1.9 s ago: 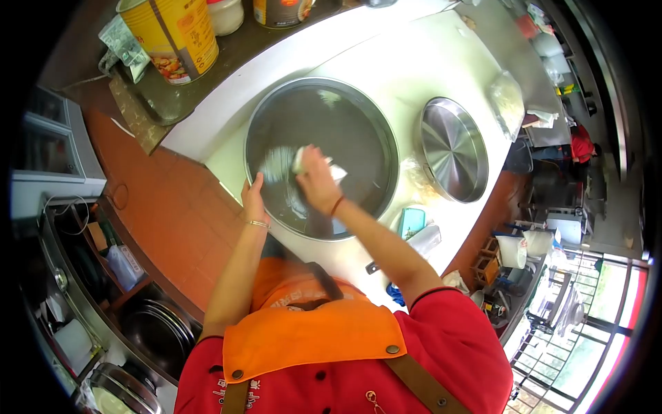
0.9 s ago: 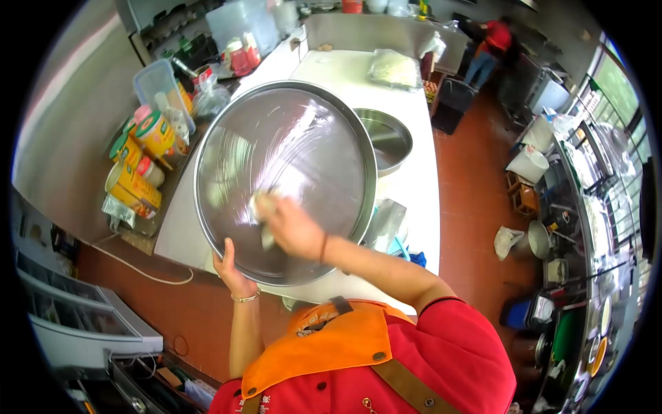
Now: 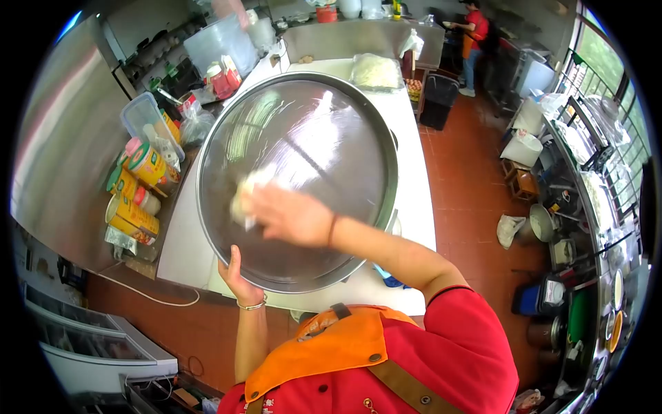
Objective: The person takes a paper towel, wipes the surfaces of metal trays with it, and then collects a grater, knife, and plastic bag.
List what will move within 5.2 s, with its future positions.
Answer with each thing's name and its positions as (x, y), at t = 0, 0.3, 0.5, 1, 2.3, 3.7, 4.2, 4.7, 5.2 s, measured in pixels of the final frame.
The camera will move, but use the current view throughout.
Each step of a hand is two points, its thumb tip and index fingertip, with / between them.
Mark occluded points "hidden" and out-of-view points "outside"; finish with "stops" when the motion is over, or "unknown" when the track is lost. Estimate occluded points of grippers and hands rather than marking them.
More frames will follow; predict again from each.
large dark round metal tray: (297, 182) (297, 188) (295, 185) (300, 192) (277, 160) (360, 196) (422, 254) (523, 289) (566, 284)
crumpled yellow-stained paper towel: (248, 197) (304, 111) (239, 223) (246, 139) (302, 186) (443, 208) (422, 316) (476, 329) (527, 314)
left hand: (233, 247)/(232, 232) (235, 247)/(232, 233) (225, 238)/(229, 226) (226, 239)/(233, 231) (206, 225)/(213, 214) (271, 229)/(277, 218) (346, 248)/(350, 240) (489, 275)/(484, 274) (548, 272)/(543, 276)
right hand: (270, 231)/(251, 202) (285, 157)/(287, 120) (256, 272)/(234, 242) (238, 199)/(225, 163) (323, 190)/(316, 183) (445, 225)/(438, 209) (426, 325)/(426, 316) (468, 346)/(475, 326) (524, 329)/(529, 310)

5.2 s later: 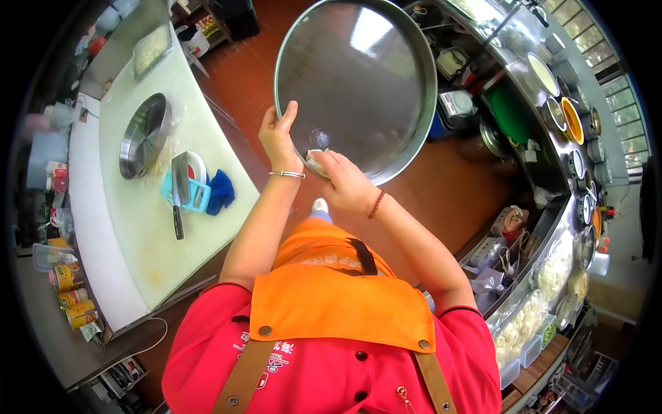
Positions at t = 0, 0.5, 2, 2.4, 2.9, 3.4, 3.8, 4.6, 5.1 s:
large dark round metal tray: (355, 91) (381, 29) outside outside outside outside outside outside outside
crumpled yellow-stained paper towel: (316, 162) (353, 61) outside outside outside outside outside outside hidden
left hand: (292, 101)/(290, 110) (325, 35)/(325, 36) outside outside outside outside outside outside outside
right hand: (329, 181)/(312, 157) (359, 66)/(349, 57) outside outside outside outside outside outside outside

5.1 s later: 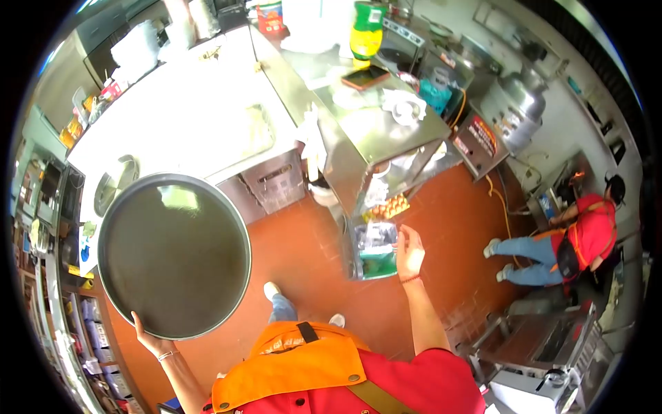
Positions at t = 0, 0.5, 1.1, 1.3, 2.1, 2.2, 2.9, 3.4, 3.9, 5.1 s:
large dark round metal tray: (174, 257) (171, 188) (141, 201) (142, 198) (158, 167) (159, 167) (160, 170) (161, 170) (163, 167) (158, 133)
white paper towel: hidden hidden hidden hidden hidden hidden hidden (322, 39) (320, 38) (175, 80)
left hand: (133, 312)/(139, 301) (127, 233)/(136, 227) (115, 253)/(124, 249) (116, 248)/(124, 246) (121, 211)/(130, 210) (121, 211)/(131, 210) (122, 212)/(134, 213) (123, 212)/(134, 213) (125, 211)/(135, 209) (126, 184)/(135, 179)
right hand: (401, 235)/(403, 228) (292, 116)/(296, 98) (348, 42)/(352, 43) (338, 37)/(342, 39) (319, 31)/(318, 26) (321, 37)/(318, 35) (327, 44)/(331, 45) (325, 31)/(328, 32) (322, 34)/(331, 32) (173, 69)/(172, 63)

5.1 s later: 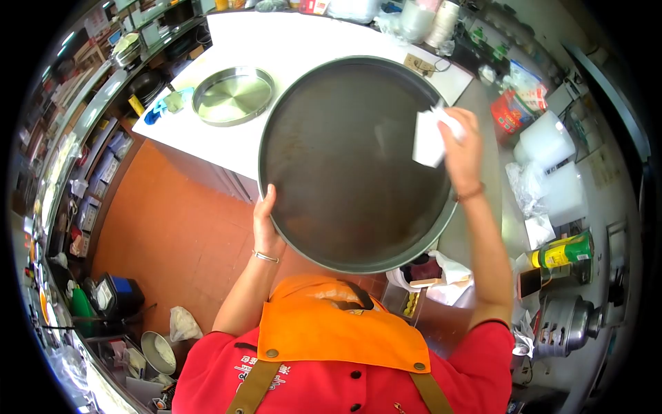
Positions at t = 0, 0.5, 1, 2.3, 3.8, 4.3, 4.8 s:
large dark round metal tray: (358, 164) (319, 181) (228, 208) (103, 195) (79, 154) (79, 153) (85, 147)
white paper towel: (434, 135) (277, 200) (179, 133) (75, 175) (109, 141) (103, 118) (95, 205)
left hand: (269, 185)/(281, 177) (230, 216)/(241, 209) (159, 257)/(169, 244) (83, 257)/(86, 251) (64, 200)/(64, 196) (64, 199)/(64, 195) (70, 190)/(68, 185)
right hand: (446, 121)/(449, 110) (273, 262)/(247, 231) (181, 172)/(168, 140) (86, 186)/(74, 175) (109, 154)/(106, 152) (104, 122)/(101, 119) (100, 201)/(98, 202)

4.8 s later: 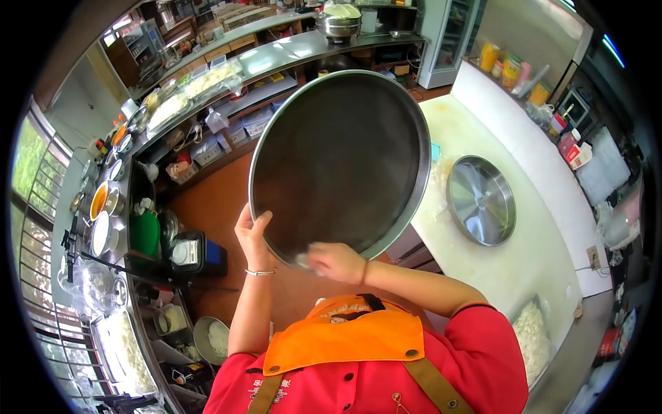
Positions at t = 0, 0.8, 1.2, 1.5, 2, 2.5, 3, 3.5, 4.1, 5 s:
large dark round metal tray: (339, 171) (366, 187) (361, 187) (340, 192) (306, 186) (322, 202) (386, 168) (463, 178) (457, 188) (303, 170)
shiny round steel tray: (481, 200) (481, 200) (481, 200) (481, 200) (481, 200) (481, 200) (485, 198) (507, 185) (491, 205) (367, 172)
white paper towel: (305, 260) (303, 159) (281, 190) (396, 136) (420, 202) (432, 249) (472, 245) (515, 252) hidden hidden
left hand: (270, 214)/(266, 200) (293, 220)/(290, 203) (282, 230)/(282, 213) (260, 236)/(261, 223) (236, 239)/(241, 230) (250, 228)/(257, 223) (327, 176)/(327, 173) (448, 173)/(447, 170) (467, 190)/(453, 191) (337, 208)/(327, 202)
right hand: (319, 263)/(314, 261) (311, 175)/(300, 165) (292, 207)/(278, 197) (401, 143)/(397, 134) (443, 204)/(441, 193) (442, 232)/(436, 232) (479, 238)/(477, 238) (518, 239)/(518, 243) (503, 250)/(500, 253) (438, 196)/(434, 187)

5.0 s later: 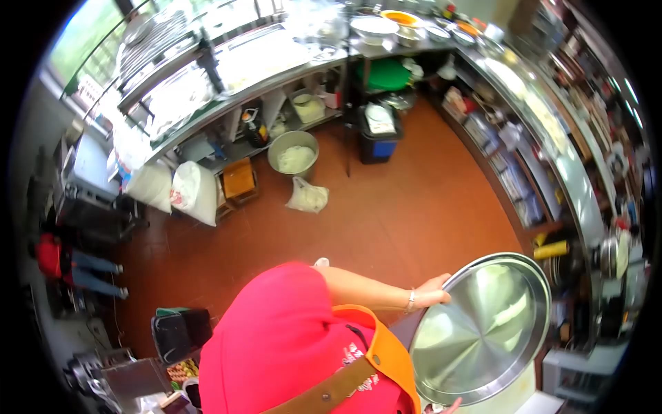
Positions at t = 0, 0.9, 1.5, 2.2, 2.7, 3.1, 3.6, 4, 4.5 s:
large dark round metal tray: (486, 259) (254, 81) hidden hidden hidden hidden hidden hidden hidden
shiny round steel tray: (481, 331) (243, 69) (167, 90) (187, 98) hidden hidden hidden hidden hidden
white paper towel: hidden (363, 141) (303, 131) (295, 163) (319, 178) (381, 209) (481, 218) (524, 291) (541, 366)
clear plastic bag: (455, 401) (455, 401) (455, 401) (455, 401) (455, 401) (455, 401) (455, 401) (455, 401) (543, 380)
left hand: (446, 298)/(453, 286) (244, 153)/(244, 150) (164, 141)/(161, 144) (187, 129)/(191, 133) (284, 137)/(292, 150) (388, 205)/(399, 213) (483, 225)/(482, 225) (520, 296)/(521, 300) (549, 364)/(538, 369)
right hand: (440, 396)/(449, 391) (358, 116)/(353, 128) (297, 120)/(296, 128) (301, 141)/(304, 158) (324, 175)/(333, 176) (411, 260)/(427, 273) (443, 392)/outside (439, 401)/outside (526, 389)/(535, 391)

